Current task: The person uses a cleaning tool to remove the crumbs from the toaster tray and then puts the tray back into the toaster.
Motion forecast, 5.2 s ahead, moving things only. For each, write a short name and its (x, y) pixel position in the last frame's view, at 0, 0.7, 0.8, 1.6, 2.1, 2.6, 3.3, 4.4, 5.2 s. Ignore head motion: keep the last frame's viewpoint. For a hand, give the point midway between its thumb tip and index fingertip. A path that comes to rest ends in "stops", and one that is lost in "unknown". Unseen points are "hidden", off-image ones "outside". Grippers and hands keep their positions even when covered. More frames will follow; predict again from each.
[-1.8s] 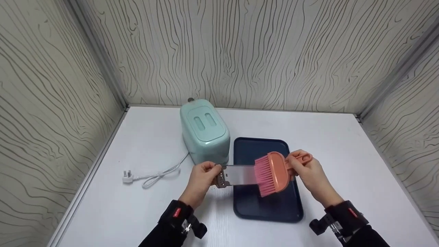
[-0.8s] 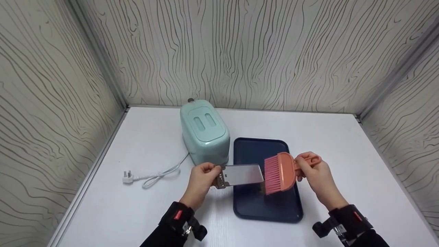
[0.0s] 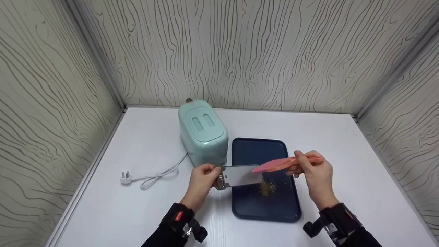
orange hand brush with pink bristles: (283, 164) (273, 165) (273, 165) (277, 174) (281, 173) (282, 156) (252, 154) (272, 157) (283, 160)
right hand: (301, 162) (294, 164) (294, 164) (301, 169) (306, 169) (301, 155) (270, 152) (287, 154) (296, 157)

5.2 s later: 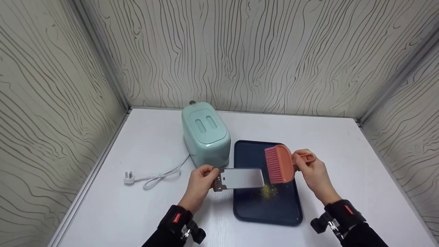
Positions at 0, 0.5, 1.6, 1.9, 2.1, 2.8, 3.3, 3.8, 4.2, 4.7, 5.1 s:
metal toaster crumb tray: (239, 178) (239, 179) (246, 186) (233, 179) (237, 178) (239, 179) (239, 178) (231, 179) (222, 182) (228, 178) (237, 176)
orange hand brush with pink bristles: (285, 163) (285, 160) (250, 162) (257, 163) (267, 163) (282, 165) (283, 163) (261, 168) (251, 172) (257, 172) (273, 172)
right hand: (298, 161) (299, 157) (267, 158) (273, 159) (281, 158) (296, 160) (298, 158) (279, 161) (269, 165) (274, 166) (289, 165)

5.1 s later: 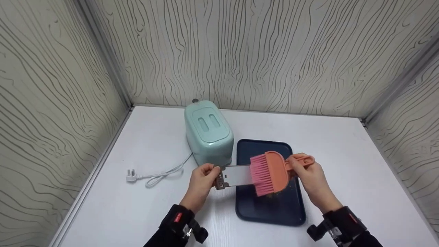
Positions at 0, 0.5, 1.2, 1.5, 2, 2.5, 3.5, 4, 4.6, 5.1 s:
orange hand brush with pink bristles: (276, 172) (287, 172) (291, 170) (291, 163) (281, 162) (279, 165) (282, 174) (285, 176) (288, 172) (292, 168)
right hand: (292, 165) (302, 166) (307, 165) (308, 163) (300, 163) (301, 166) (307, 172) (311, 174) (314, 170) (314, 168)

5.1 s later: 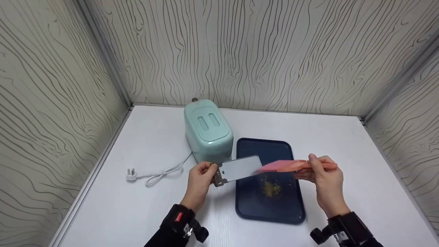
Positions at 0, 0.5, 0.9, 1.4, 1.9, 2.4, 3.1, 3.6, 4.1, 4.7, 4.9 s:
metal toaster crumb tray: (238, 169) (240, 172) (242, 178) (248, 188) (247, 187) (243, 181) (242, 179) (243, 178) (241, 178) (226, 180) (225, 180)
orange hand brush with pink bristles: (292, 166) (292, 162) (284, 161) (260, 163) (260, 163) (276, 163) (290, 162) (294, 158) (274, 160) (256, 166) (254, 168)
left hand: (222, 173) (223, 175) (226, 177) (231, 181) (232, 181) (230, 180) stops
right hand: (314, 166) (313, 164) (304, 163) (279, 162) (278, 161) (293, 160) (305, 160) (311, 159) (293, 157) (275, 160) (272, 162)

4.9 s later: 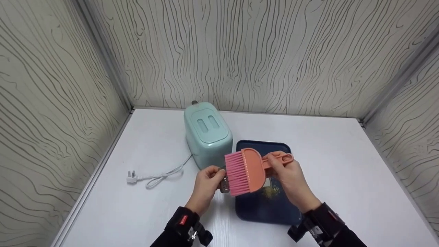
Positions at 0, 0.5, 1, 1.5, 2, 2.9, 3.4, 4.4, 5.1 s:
metal toaster crumb tray: (225, 182) (236, 178) (241, 177) (240, 176) (241, 175) (243, 175) (241, 173) stops
orange hand brush with pink bristles: (253, 169) (268, 170) (286, 169) (288, 169) (295, 163) (285, 168) (288, 178) (318, 161) (333, 175)
left hand: (230, 179) (229, 178) (227, 177) (226, 178) (225, 177) (227, 177) (225, 176) (222, 177) (221, 178)
right hand: (271, 163) (283, 164) (301, 165) (304, 164) (314, 162) (305, 170) (310, 176) (336, 168) (349, 182)

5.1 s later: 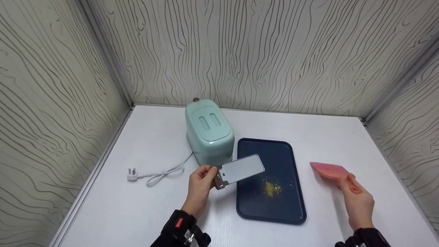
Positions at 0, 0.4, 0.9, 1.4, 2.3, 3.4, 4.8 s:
metal toaster crumb tray: (239, 170) (239, 171) (237, 170) (237, 168) (246, 161) (254, 152) (256, 149)
left hand: (222, 176) (222, 177) (221, 177) (220, 176) (231, 173) (245, 174) (236, 162)
right hand: (350, 181) (354, 187) (346, 199) (344, 200) (268, 182) (255, 180) (274, 173)

